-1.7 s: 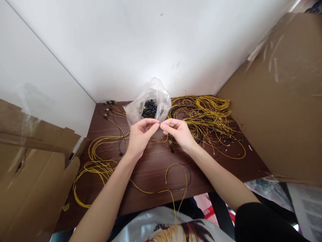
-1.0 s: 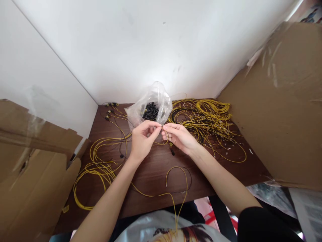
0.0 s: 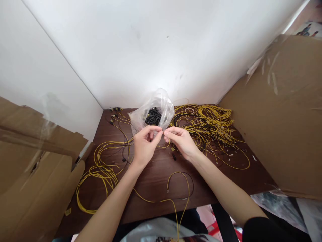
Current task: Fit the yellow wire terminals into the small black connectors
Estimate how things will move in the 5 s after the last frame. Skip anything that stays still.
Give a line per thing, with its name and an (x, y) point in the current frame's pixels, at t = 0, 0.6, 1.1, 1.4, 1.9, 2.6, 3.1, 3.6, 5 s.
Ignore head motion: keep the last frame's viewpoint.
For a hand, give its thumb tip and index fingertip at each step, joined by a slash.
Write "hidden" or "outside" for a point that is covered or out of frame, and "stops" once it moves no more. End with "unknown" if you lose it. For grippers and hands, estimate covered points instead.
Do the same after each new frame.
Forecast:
yellow and black wire with terminals: (167, 145) (167, 146) (167, 142) (167, 143) (168, 144) (167, 142) (167, 140) (178, 138) (176, 136)
left hand: (162, 133)/(162, 131) (163, 133)/(165, 133) (162, 132)/(163, 134) (163, 132)/(165, 133) (163, 133)/(165, 132) (162, 133)/(164, 135) (164, 135)/(166, 133) (172, 144)/(177, 144) (173, 150)/(176, 149)
right hand: (164, 133)/(164, 134) (165, 133)/(164, 134) (163, 133)/(164, 135) (164, 132)/(163, 134) (165, 132)/(164, 133) (163, 133)/(164, 136) (165, 131)/(166, 134) (180, 121)/(181, 125) (181, 119)/(181, 123)

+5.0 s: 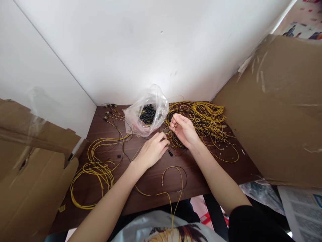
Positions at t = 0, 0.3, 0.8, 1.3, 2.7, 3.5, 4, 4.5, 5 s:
yellow and black wire with terminals: (170, 132) (170, 133) (170, 133) (163, 132) (164, 133) (164, 135) (163, 134) (162, 134) (162, 132)
small black connector: (171, 153) (170, 153) (165, 135) (156, 127) (156, 130) (157, 131) (156, 131) stops
left hand: (167, 146)/(170, 145) (170, 153)/(172, 153) (167, 139)/(165, 134) (159, 130)/(156, 122) (160, 132)/(156, 121) (157, 131)/(158, 122) stops
right hand: (174, 116)/(175, 119) (173, 116)/(175, 120) (172, 117)/(173, 121) (164, 126)/(162, 128) (161, 129)/(162, 131) (161, 130)/(161, 132) stops

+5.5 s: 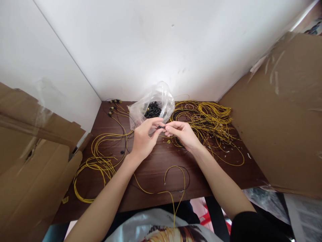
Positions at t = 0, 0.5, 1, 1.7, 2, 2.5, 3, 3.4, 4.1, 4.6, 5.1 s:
small black connector: (161, 127) (161, 127) (162, 128) (162, 127) (163, 127) (162, 127) (161, 125) (161, 124) (161, 124) (155, 120) (154, 121)
left hand: (162, 129)/(163, 120) (162, 128)/(166, 125) (164, 129)/(166, 128) (164, 129)/(166, 127) (164, 129)/(166, 128) (164, 129)/(166, 124) (163, 128)/(163, 123) (164, 127)/(162, 122) (163, 127)/(162, 122) (157, 122)/(155, 119) (160, 123)/(158, 120)

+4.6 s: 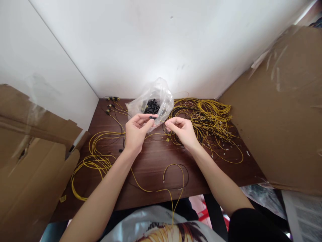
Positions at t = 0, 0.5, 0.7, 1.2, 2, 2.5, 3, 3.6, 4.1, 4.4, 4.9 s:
right hand: (165, 122)/(166, 126) (168, 123)/(166, 125) (167, 124)/(165, 127) (163, 127)/(162, 129) (169, 119)/(166, 129) (167, 127)/(167, 126) (163, 125)/(163, 126) (161, 127)/(163, 128) (162, 129)/(162, 131) stops

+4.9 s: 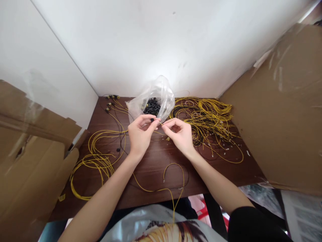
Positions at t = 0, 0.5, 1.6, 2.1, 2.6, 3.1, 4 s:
small black connector: (152, 120) (153, 120) (158, 124) (162, 126) stops
left hand: (160, 121)/(157, 118) (160, 122)/(157, 119) (162, 126)/(161, 125) (162, 126)/(166, 126) stops

